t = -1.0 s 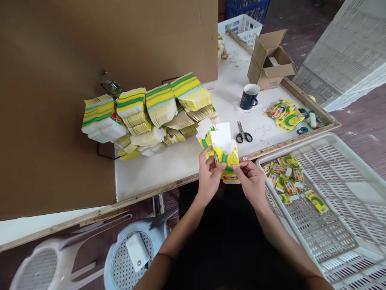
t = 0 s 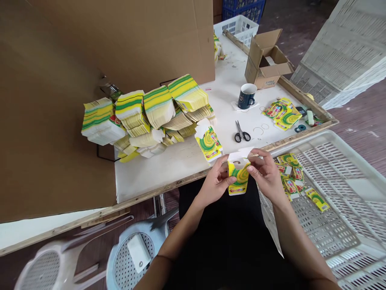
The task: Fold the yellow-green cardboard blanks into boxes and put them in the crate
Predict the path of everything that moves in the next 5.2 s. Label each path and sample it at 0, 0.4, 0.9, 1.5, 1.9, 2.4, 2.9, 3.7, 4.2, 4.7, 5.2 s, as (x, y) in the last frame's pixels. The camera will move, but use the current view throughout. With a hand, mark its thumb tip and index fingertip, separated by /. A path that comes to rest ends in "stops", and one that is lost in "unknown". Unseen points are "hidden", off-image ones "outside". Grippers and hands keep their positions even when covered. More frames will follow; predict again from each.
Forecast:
yellow-green cardboard box blank: (239, 173) (240, 178) (241, 176) (239, 175) (241, 176) (242, 188) (241, 195) (237, 185) (242, 186) (243, 181) (239, 180)
left hand: (240, 179)/(232, 156) (243, 181)/(236, 160) (241, 178)/(241, 162) (240, 177)/(239, 159) (239, 181)/(239, 165) (237, 185)/(236, 162) (235, 190)/(236, 167) (232, 182)/(228, 159) (238, 185)/(233, 166) (241, 184)/(235, 164) (239, 182)/(233, 162)

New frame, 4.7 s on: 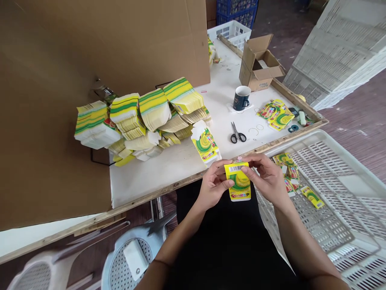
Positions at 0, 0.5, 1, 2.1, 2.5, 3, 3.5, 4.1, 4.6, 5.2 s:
yellow-green cardboard box blank: (238, 180) (235, 179) (232, 172) (247, 171) hidden hidden hidden hidden hidden hidden
yellow-green cardboard box blank: (205, 144) (205, 144) (205, 144) (205, 144) (205, 142) (225, 157) (222, 162) (226, 164) (232, 168) (237, 175)
left hand: (237, 184)/(231, 164) (235, 181)/(229, 163) (229, 173)/(229, 162) (228, 172)/(227, 161) (212, 160)/(215, 154) (217, 172)/(211, 153) (222, 168)/(227, 157) (223, 165)/(227, 162) (230, 177)/(226, 154) (235, 183)/(229, 154)
right hand: (242, 169)/(241, 162) (239, 168)/(237, 162) (237, 164)/(239, 157) (255, 160)/(252, 158) (244, 162)/(243, 162) (237, 162)/(237, 158) (230, 171)/(229, 165) (229, 168)/(232, 171) (239, 171)/(240, 156) (247, 167)/(241, 162)

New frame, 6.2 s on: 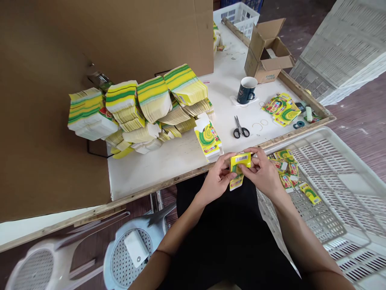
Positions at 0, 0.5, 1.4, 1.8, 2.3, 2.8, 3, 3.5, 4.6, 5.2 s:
yellow-green cardboard box blank: (208, 138) (208, 138) (219, 141) (228, 155) (224, 158) (228, 155) (223, 152) (228, 151) (234, 165) (233, 164)
left hand: (240, 175)/(236, 155) (241, 176)/(239, 159) (222, 163)/(229, 154) (217, 166)/(219, 147) (220, 167)/(231, 160) (224, 159)/(229, 151) (224, 158)/(224, 149) (229, 161)/(224, 151) (234, 171)/(232, 152) (236, 169)/(231, 148)
right hand: (241, 165)/(243, 153) (249, 164)/(248, 158) (247, 154)/(241, 154) (241, 161)/(242, 157) (233, 165)/(232, 159) (231, 162)/(236, 162) (231, 162)/(235, 162) (235, 160)/(241, 152) (247, 158)/(239, 152) (236, 159)/(237, 146)

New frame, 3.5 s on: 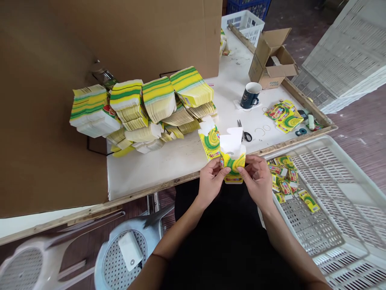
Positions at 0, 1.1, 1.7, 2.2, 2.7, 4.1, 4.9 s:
yellow-green cardboard box blank: (233, 158) (240, 173) (237, 172) (250, 172) hidden hidden hidden
yellow-green cardboard box blank: (210, 140) (210, 140) (210, 140) (210, 140) (223, 143) (231, 158) (234, 175)
left hand: (233, 168)/(228, 158) (238, 178)/(235, 159) (240, 176)/(235, 155) (234, 167)/(242, 159) (225, 165)/(233, 156) (233, 168)/(218, 146) (233, 176)/(232, 155)
right hand: (239, 167)/(245, 159) (252, 166)/(243, 159) (240, 166)/(241, 153) (258, 165)/(254, 161) (244, 158)/(239, 157) (235, 165)/(241, 153) (253, 156)/(246, 153)

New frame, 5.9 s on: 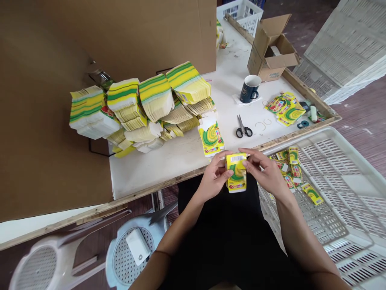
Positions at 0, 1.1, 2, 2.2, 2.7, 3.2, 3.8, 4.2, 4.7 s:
yellow-green cardboard box blank: (210, 135) (239, 147) (224, 153) (225, 150) (233, 164) (234, 167) (234, 167) (232, 167) hidden
left hand: (237, 172)/(232, 154) (229, 174)/(228, 155) (224, 158)/(219, 151) (225, 162)/(211, 144) (232, 171)/(226, 160) (231, 169)/(229, 155) (233, 168)/(232, 152) (232, 168)/(228, 151) (224, 151)/(222, 137)
right hand: (241, 162)/(238, 155) (247, 156)/(250, 152) (230, 160)/(233, 162) (232, 160)/(234, 155) (240, 161)/(237, 155) (255, 151)/(248, 148) (236, 164)/(236, 150) (239, 161)/(235, 148) (295, 147)/(298, 142)

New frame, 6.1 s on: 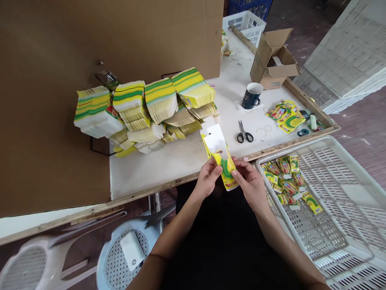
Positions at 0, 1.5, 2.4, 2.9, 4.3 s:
yellow-green cardboard box blank: (222, 159) (237, 172) (241, 178) (251, 184) hidden
yellow-green cardboard box blank: (207, 133) (207, 133) (207, 133) (207, 133) (223, 166)
left hand: (223, 166)/(228, 155) (234, 181)/(226, 152) (241, 183)/(236, 161) (248, 187)/(246, 165) (225, 178)/(231, 171)
right hand: (232, 170)/(232, 163) (245, 167)/(244, 160) (242, 172)/(241, 158) (254, 171)/(253, 166) (233, 177)/(233, 170)

